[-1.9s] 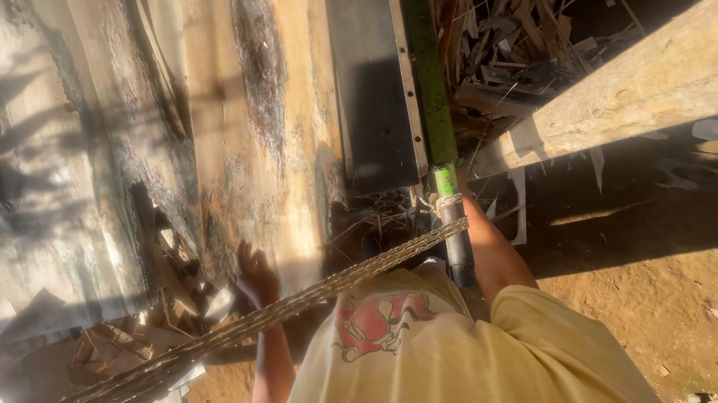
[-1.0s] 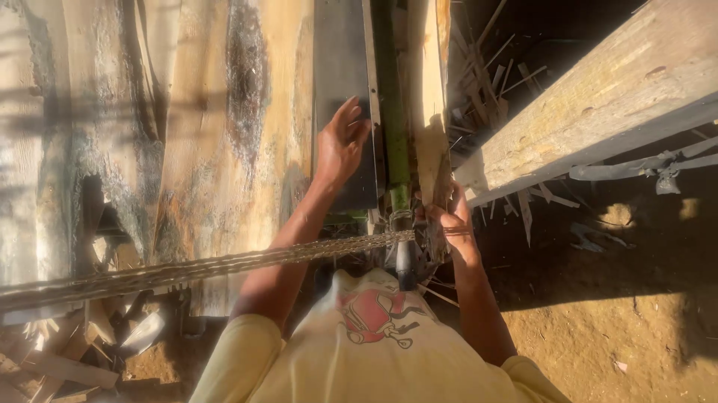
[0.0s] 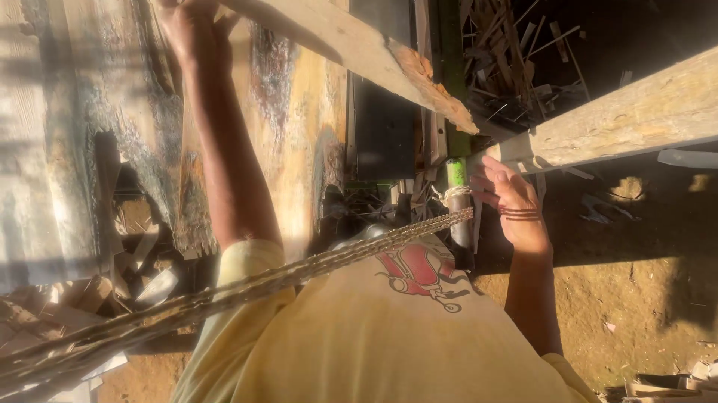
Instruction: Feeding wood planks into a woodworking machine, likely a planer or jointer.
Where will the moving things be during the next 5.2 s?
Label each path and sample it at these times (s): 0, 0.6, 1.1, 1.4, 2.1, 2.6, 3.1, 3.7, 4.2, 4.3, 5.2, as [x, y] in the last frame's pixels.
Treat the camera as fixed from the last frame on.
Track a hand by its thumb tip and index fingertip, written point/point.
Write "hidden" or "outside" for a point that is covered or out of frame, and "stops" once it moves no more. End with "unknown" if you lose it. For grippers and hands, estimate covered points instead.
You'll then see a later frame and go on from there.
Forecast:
narrow wood strip with a knot: [297, 22] [188, 114] [234, 110] [230, 109] [270, 92] [267, 118] [275, 113] [261, 125] [215, 124] [214, 125] [262, 80]
green cutter blade lever: [452, 78] [420, 101] [410, 115] [426, 104] [410, 105] [417, 90] [417, 82] [423, 87] [448, 78] [449, 75] [443, 84]
left hand: [201, 8]/outside [247, 115]/[204, 115] [320, 112]/[291, 106] [314, 113]/[292, 105] [299, 130]/[282, 114] [215, 173]/[203, 160] [262, 138]/[257, 129] [246, 134]/[252, 137] [224, 164]/[213, 155] [245, 151]/[241, 150] [246, 74]/[240, 62]
right hand: [499, 176]/[488, 160] [433, 231]/[441, 201] [426, 225]/[440, 194] [443, 223]/[457, 180] [419, 225]/[429, 205] [423, 220]/[432, 202] [426, 217]/[436, 200] [453, 221]/[444, 202] [499, 191]/[472, 182] [499, 192]/[470, 186] [433, 191]/[430, 178]

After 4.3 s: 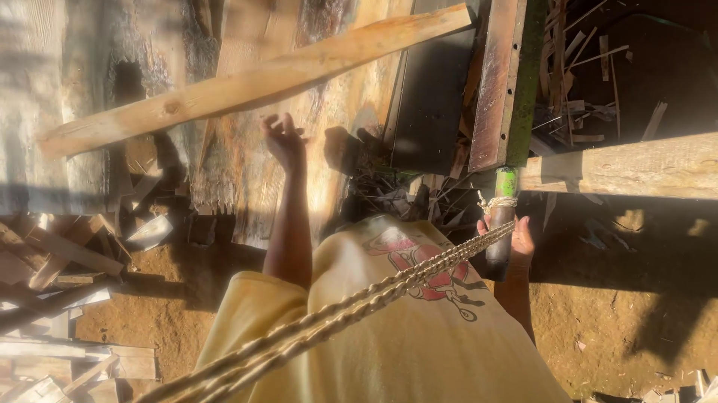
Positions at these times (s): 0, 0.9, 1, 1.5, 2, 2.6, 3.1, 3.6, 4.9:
narrow wood strip with a knot: [256, 81] [324, 45] [357, 52] [438, 66] [446, 67] [450, 51] [448, 60] [451, 66] [417, 55]
green cutter blade lever: [522, 90] [512, 97] [512, 97] [512, 97] [512, 97] [506, 97] [496, 103] [500, 107] [482, 105]
left hand: [282, 116]/[278, 113] [311, 35]/[305, 20] [346, 36]/[340, 24] [415, 135]/[412, 112] [416, 165]/[417, 132] [422, 119]/[426, 89] [430, 117]/[430, 85] [427, 113]/[431, 82] [398, 108]/[397, 109]
right hand: [531, 216]/[502, 203] [466, 201]/[462, 186] [440, 213]/[430, 192] [420, 202]/[418, 195] [477, 194]/[465, 186] [458, 229]/[486, 196] [459, 226]/[484, 191] [460, 224]/[484, 188] [444, 224]/[457, 208]

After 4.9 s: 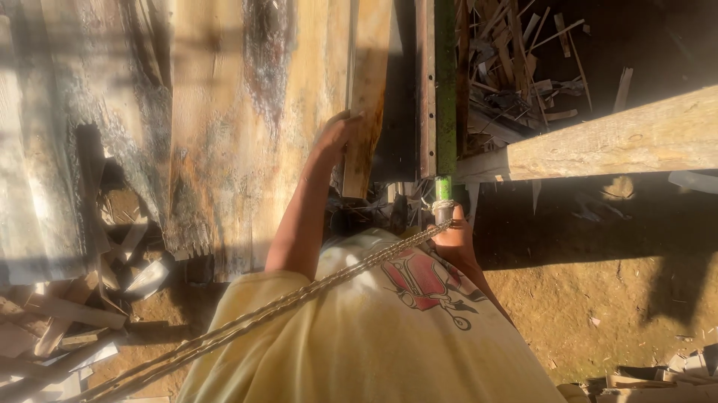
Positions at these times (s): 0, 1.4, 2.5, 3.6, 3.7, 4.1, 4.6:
narrow wood strip with a knot: [371, 62] [258, 65] [252, 97] [296, 113] [296, 115] [251, 106] [273, 87]
green cutter blade lever: [444, 101] [449, 117] [452, 105] [429, 110] [428, 111] [423, 109] [420, 104]
left hand: [363, 118]/[363, 118] [296, 83]/[287, 71] [331, 94]/[327, 90] [277, 158]/[237, 125] [292, 160]/[260, 125] [238, 118]/[242, 88] [268, 95]/[269, 70]
right hand: [430, 226]/[440, 207] [436, 222]/[449, 203] [456, 222]/[467, 192] [431, 227]/[442, 209] [432, 227]/[444, 209] [437, 224]/[448, 204] [449, 226]/[464, 194]

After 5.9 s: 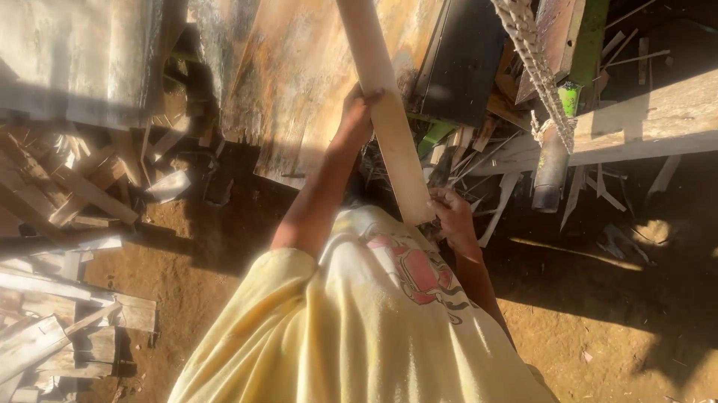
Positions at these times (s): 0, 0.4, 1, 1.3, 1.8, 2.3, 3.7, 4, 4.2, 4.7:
narrow wood strip with a knot: [376, 78] [330, 92] hidden hidden hidden hidden hidden hidden hidden hidden
wide wood sheet with a dark patch: [325, 56] [325, 56] [325, 56] [325, 56] [363, 68] [395, 69] [394, 24] [401, 37] [431, 40] [466, 91]
left hand: [379, 91]/[381, 76] [332, 98]/[331, 87] outside [183, 182]/[171, 173] [321, 169]/[300, 139] [295, 138]/[285, 127] [434, 62]/[445, 51] [458, 75]/[476, 54] [489, 89]/[494, 79] [379, 155]/[355, 130]
right hand: [430, 200]/[428, 191] [422, 206]/[417, 198] [121, 177]/[100, 147] [284, 192]/[279, 178] [396, 197]/[422, 176] [406, 192]/[412, 184] [390, 191]/[410, 168] [403, 190]/[419, 177] [412, 196]/[417, 184] [451, 204]/[462, 200]

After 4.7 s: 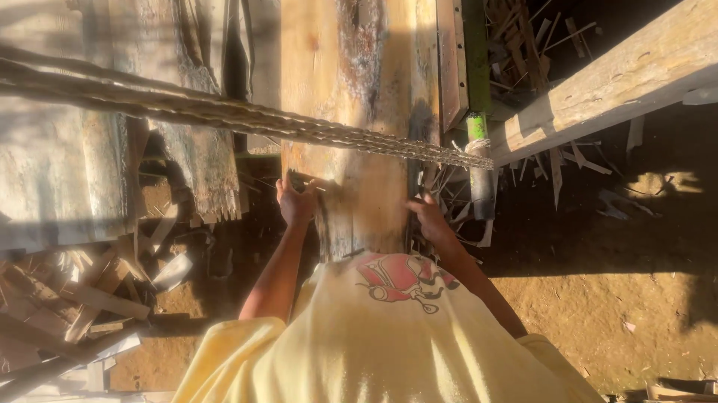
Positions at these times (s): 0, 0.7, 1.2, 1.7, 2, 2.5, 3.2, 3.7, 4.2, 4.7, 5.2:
wide wood sheet with a dark patch: [359, 95] [354, 118] [351, 104] [360, 91] [357, 91] [383, 82] [364, 121] [350, 109] [352, 97] [335, 96] [327, 93]
green cutter blade lever: [473, 56] [473, 56] [462, 79] [457, 71] [439, 60] [492, 56] [446, 118] [452, 100] [446, 66] stops
left hand: [316, 182]/[287, 169] [313, 188]/[319, 181] [320, 181]/[319, 177] [317, 189]/[324, 174] [323, 182]/[332, 171] [323, 176]/[321, 173] [346, 183]/[343, 177] [312, 177]/[302, 160] [325, 174]/[316, 162] stops
right hand: [407, 199]/[418, 192] [437, 152]/[437, 148] [468, 185]/[463, 169] [450, 198]/[456, 178] [421, 200]/[430, 177] [435, 200]/[443, 174] [439, 214]/[449, 197] [440, 211]/[447, 193] [435, 177]/[423, 169] [475, 161]/[455, 159] [466, 169]/[447, 171]

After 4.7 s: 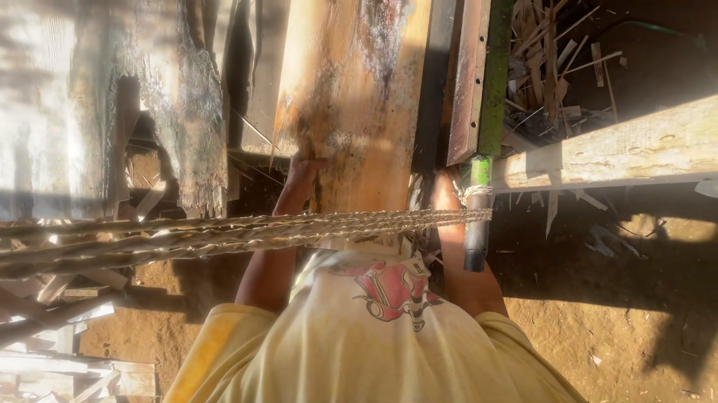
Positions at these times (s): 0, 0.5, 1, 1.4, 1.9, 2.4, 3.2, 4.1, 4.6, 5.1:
wide wood sheet with a dark patch: [359, 90] [350, 86] [276, 84] [289, 114] stops
green cutter blade lever: [494, 84] [494, 84] [494, 84] [494, 84] [494, 84] [494, 84] [502, 105] [523, 124] [499, 116] [523, 93]
wood strip with a gray bark end: hidden hidden hidden [557, 113] [613, 32] outside [240, 93] [293, 91] [269, 73] [390, 87]
left hand: [329, 160]/[326, 148] [333, 162]/[327, 147] [262, 150]/[258, 141] [344, 133]/[341, 124] outside outside [277, 90]/[268, 81] [366, 102]/[357, 97] [350, 97]/[345, 91] [393, 138]/[392, 128]
right hand: [493, 182]/[472, 173] [480, 185]/[460, 182] [490, 177]/[477, 183] [543, 172]/[551, 159] [571, 218]/[568, 212] [542, 122]/[563, 98] [475, 239]/[490, 207] [494, 233]/[504, 208] [472, 231]/[480, 226] [433, 236]/[434, 237]

